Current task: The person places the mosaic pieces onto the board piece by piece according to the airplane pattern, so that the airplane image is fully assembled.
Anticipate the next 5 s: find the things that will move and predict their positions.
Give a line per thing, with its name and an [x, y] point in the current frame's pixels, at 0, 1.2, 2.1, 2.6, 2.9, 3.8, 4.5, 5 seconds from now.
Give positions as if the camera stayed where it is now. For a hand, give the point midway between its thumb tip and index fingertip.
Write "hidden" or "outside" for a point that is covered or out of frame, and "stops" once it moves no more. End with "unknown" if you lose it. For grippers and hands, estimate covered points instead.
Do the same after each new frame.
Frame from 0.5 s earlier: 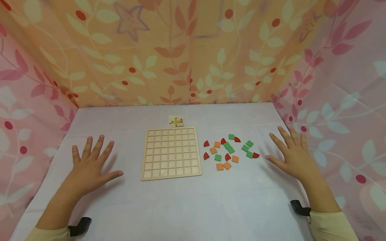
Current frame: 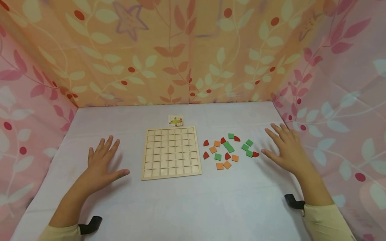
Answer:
left hand: [122, 157] [137, 157] [142, 164] [145, 167] stops
right hand: [265, 141] [247, 134] [240, 134] [238, 136] stops

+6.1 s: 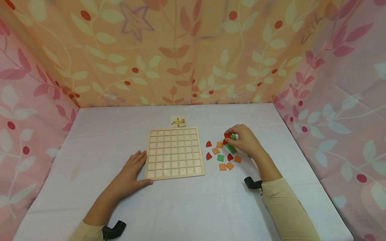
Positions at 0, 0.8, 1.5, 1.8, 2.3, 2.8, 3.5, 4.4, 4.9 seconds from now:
red quarter-circle tile: [227, 135] [212, 137] [201, 139] [197, 140] [195, 141] stops
right hand: [225, 138] [211, 139] [199, 140] [195, 142] [192, 143] [191, 143] [192, 143] [199, 140] [219, 143]

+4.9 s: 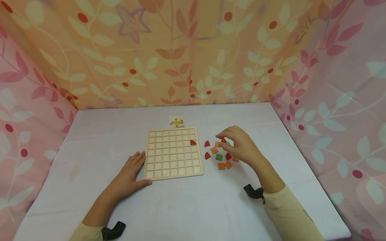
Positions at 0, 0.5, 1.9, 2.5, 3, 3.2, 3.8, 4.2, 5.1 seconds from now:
orange square tile: [235, 159] [235, 159] [235, 159] [235, 159] [236, 158] [236, 158] [235, 155] [234, 151] [214, 146]
right hand: [217, 142] [230, 148] [235, 158] [235, 159] [235, 160] [235, 160] [235, 156] [234, 153] [213, 148]

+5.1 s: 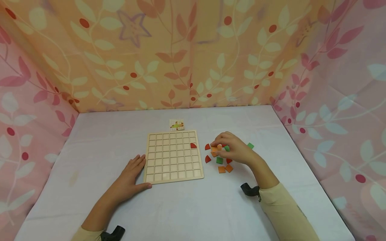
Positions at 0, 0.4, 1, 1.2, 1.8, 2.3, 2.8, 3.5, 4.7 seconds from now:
orange square tile: [214, 149] [205, 149] [197, 151] stops
right hand: [213, 151] [203, 151] [195, 152] [193, 152] [191, 153] [191, 153] [192, 152] [216, 145] [259, 156]

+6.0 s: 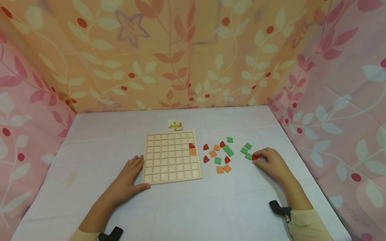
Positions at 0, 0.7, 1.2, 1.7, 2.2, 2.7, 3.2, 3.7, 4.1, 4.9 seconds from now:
red quarter-circle tile: [255, 157] [254, 157] [254, 157] [257, 155] [252, 151] [237, 146] [220, 145] [206, 149] [200, 152] [194, 157]
right hand: [254, 159] [254, 159] [254, 159] [257, 158] [252, 153] [236, 148] [218, 149] [204, 152] [197, 154] [192, 159]

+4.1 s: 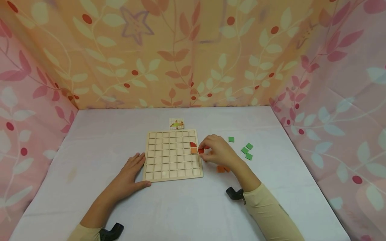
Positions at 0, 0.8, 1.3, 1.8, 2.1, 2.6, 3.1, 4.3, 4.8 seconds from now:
red quarter-circle tile: [201, 151] [196, 156] stops
right hand: [199, 153] [194, 158] [192, 159] [191, 158] [191, 158] [203, 149] [214, 144] stops

